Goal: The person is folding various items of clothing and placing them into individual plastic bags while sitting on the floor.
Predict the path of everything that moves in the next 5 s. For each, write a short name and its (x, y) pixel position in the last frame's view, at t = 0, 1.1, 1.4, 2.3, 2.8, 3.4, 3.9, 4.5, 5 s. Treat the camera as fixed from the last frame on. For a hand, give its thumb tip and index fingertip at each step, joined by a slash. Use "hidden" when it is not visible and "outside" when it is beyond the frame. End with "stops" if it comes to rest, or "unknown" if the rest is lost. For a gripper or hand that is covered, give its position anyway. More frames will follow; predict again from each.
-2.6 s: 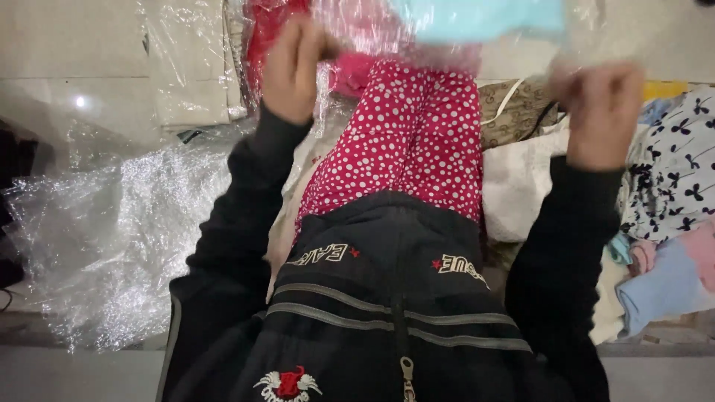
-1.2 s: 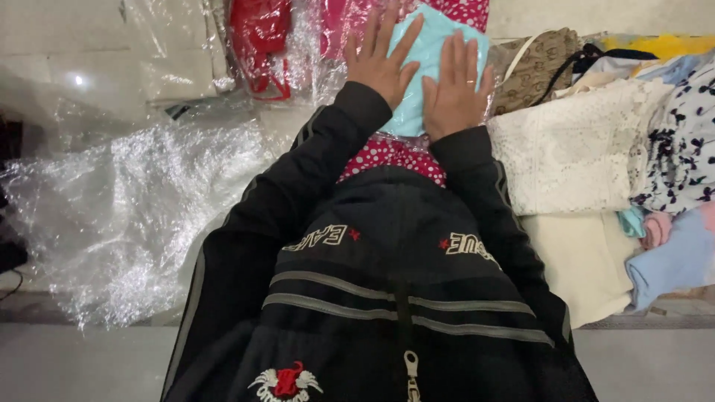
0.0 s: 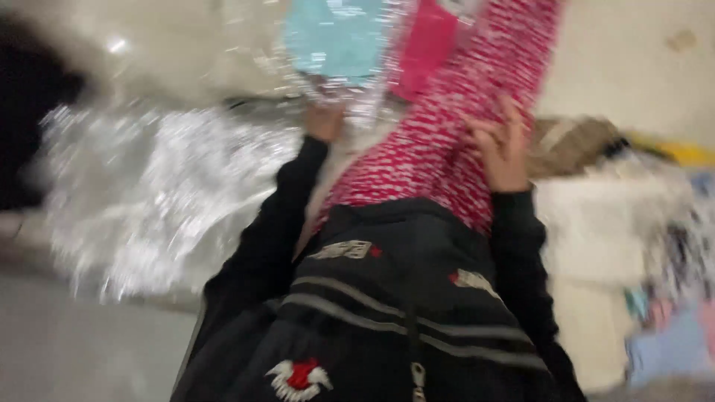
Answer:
white garment with black clover print: (684, 246) outside (700, 170) (461, 123) (462, 128) (468, 108) (482, 122) (467, 116) (480, 123)
clear plastic bag: hidden hidden hidden hidden hidden hidden hidden (186, 195) (195, 175)
left hand: (343, 109)/(338, 111) (460, 153)/(463, 153) (492, 137)/(513, 122) (403, 84)/(406, 77) (415, 130)/(404, 126) (443, 93)/(417, 44) (427, 97)/(420, 53) (261, 191)/(230, 191) (221, 182)/(219, 185)
right hand: (483, 134)/(505, 100) outside (647, 191)/(697, 166) (527, 157)/(555, 115) (493, 159)/(531, 130) (502, 139)/(539, 123) (540, 153)/(574, 122) (470, 135)/(465, 119) (479, 145)/(473, 132)

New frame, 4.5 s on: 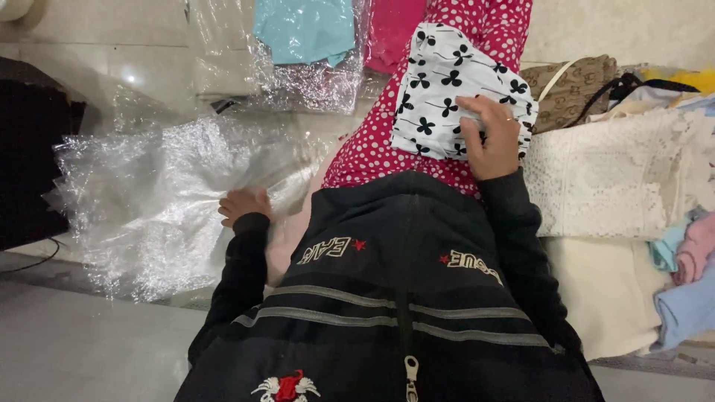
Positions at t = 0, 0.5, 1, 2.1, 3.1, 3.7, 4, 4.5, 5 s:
white garment with black clover print: (460, 95) (476, 101) (486, 94) (486, 94) (487, 52) (490, 154) (518, 101) (518, 56) (499, 18)
clear plastic bag: (190, 201) (196, 180) (162, 93) (444, 65) (454, 47) (474, 52) (538, 77) (529, 71) (509, 71)
left hand: (264, 189)/(233, 192) (223, 185)/(221, 188) (222, 111)/(229, 108) (458, 140)/(458, 87) (428, 82)/(425, 76) (479, 113)/(482, 107) (519, 164)/(536, 157) (529, 177)/(524, 178) (456, 122)/(428, 78)
right hand: (466, 116)/(459, 98) (477, 125)/(470, 111) (465, 126)/(453, 110) (472, 130)/(495, 80) (512, 74)/(519, 61) (490, 142)/(498, 118) (528, 107)/(508, 115) (565, 43)/(544, 49) (536, 185)/(528, 170)

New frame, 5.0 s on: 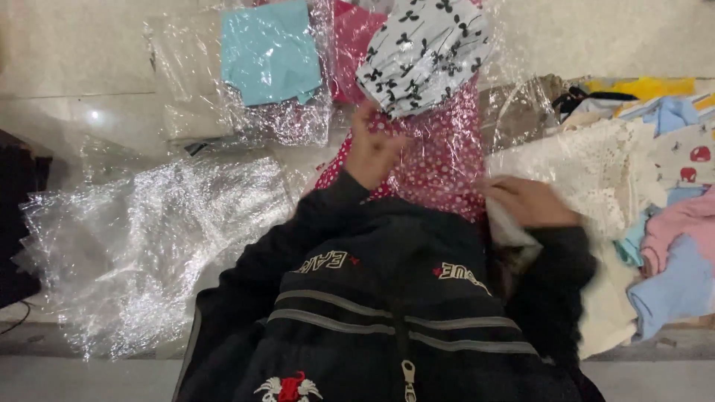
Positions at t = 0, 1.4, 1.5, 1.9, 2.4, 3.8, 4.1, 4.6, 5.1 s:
white garment with black clover print: (425, 54) (410, 105) (409, 105) (413, 92) (409, 98) (326, 36) (328, 51) (333, 55) (333, 55)
clear plastic bag: (441, 95) (414, 110) (409, 114) (412, 97) (401, 109) (320, 42) (323, 50) (333, 55) (333, 55)
left hand: (404, 142)/(375, 108) (331, 134)/(314, 108) (356, 121)/(347, 83) (415, 107)/(410, 71) (385, 96)/(355, 66) (354, 71)/(349, 32) (362, 90)/(340, 36) (361, 81)/(344, 34) (350, 79)/(343, 34)
right hand: (485, 188)/(479, 177) (486, 146)/(503, 117) (462, 126)/(470, 96) (424, 103)/(434, 72) (438, 109)/(459, 79) (429, 124)/(425, 105) (435, 138)/(424, 124) (440, 141)/(428, 127) (550, 151)/(596, 117)

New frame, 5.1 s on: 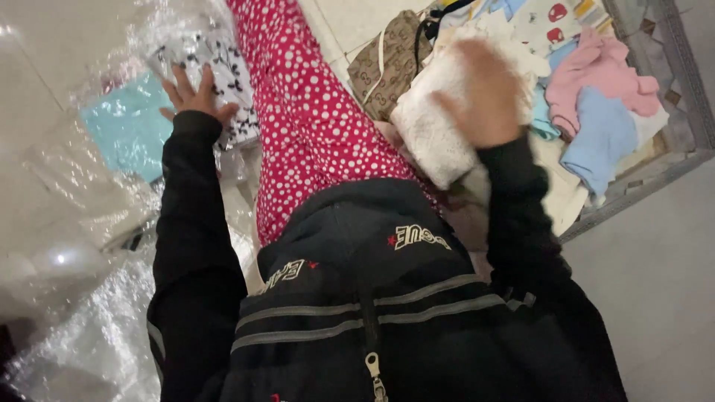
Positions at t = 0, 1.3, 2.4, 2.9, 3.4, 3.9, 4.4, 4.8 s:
white lace garment: (458, 112) (290, 109) (269, 140) (260, 146) (255, 134) (333, 102) (332, 110) (332, 110)
clear plastic bag: hidden hidden hidden hidden hidden (92, 348) (115, 331) (122, 342)
left hand: (235, 107)/(205, 67) (241, 130)/(266, 116) (177, 184)/(181, 179) (152, 192)/(157, 185) (140, 156)/(141, 156) (351, 133)/(336, 96) (203, 276)/(164, 292) (202, 292)/(198, 294)
right hand: (430, 98)/(451, 49) (316, 176)/(285, 107) (357, 87)/(354, 46) (309, 113)/(312, 109) (280, 155)/(263, 131) (370, 86)/(364, 53) (319, 142)/(309, 113) (312, 149)/(299, 126)

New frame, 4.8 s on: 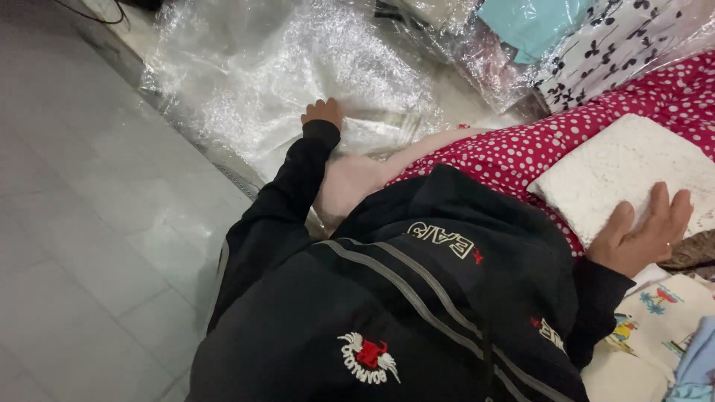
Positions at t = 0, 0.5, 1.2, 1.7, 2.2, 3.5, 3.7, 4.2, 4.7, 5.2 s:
white lace garment: (626, 176) (626, 176) (626, 176) (626, 176) (626, 176) (642, 233) (673, 233) outside outside outside
clear plastic bag: (290, 78) (292, 78) (453, 14) outside outside hidden outside outside outside outside
left hand: (336, 113)/(331, 109) (344, 107)/(341, 100) (430, 8)/outside (692, 101)/outside (629, 120)/(672, 105) outside outside (709, 280)/outside (669, 288)/outside (627, 144)/(618, 100)
right hand: (626, 207)/(658, 186) (628, 211)/(661, 191) (585, 211)/(626, 174) outside outside (697, 254)/(714, 235) outside outside (704, 278)/(670, 257) outside

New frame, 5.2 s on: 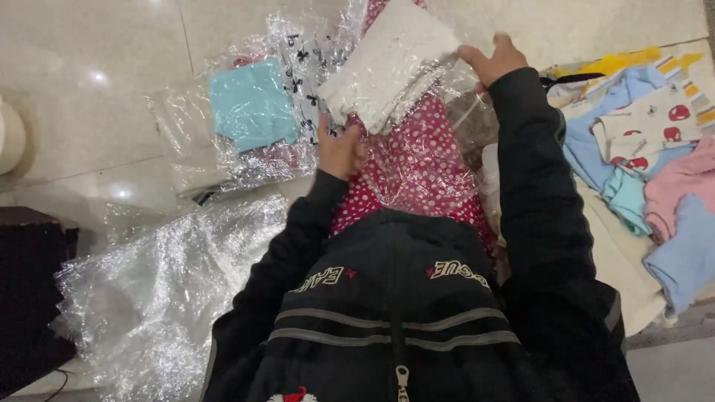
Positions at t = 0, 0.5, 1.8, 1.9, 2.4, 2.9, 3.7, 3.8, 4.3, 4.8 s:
white lace garment: (391, 65) (399, 30) (402, 116) (400, 121) (377, 101) (222, 99) (243, 104) stops
clear plastic bag: (402, 106) (405, 47) (403, 124) (400, 126) (381, 104) (224, 107) (240, 113) stops
small light blue garment: (684, 255) (684, 255) (684, 255) (684, 255) (684, 255) (684, 255) (684, 255) (684, 255) (702, 236) (456, 144)
left hand: (360, 131)/(335, 114) (301, 67)/(311, 75) (391, 123)/(366, 93) (380, 128)/(347, 102) (316, 125)/(325, 120) (243, 149)/(248, 150) (404, 152)/(411, 139) (421, 161)/(430, 150) (414, 150)/(423, 146) (385, 120)/(427, 120)
right hand: (467, 51)/(498, 36) (526, 18)/(514, 15) (426, 99)/(435, 76) (432, 100)/(450, 79) (457, 96)/(480, 43) (436, 127)/(438, 100) (627, 155)/(657, 139) (641, 160)/(670, 144) outside (513, 139)/(534, 103)

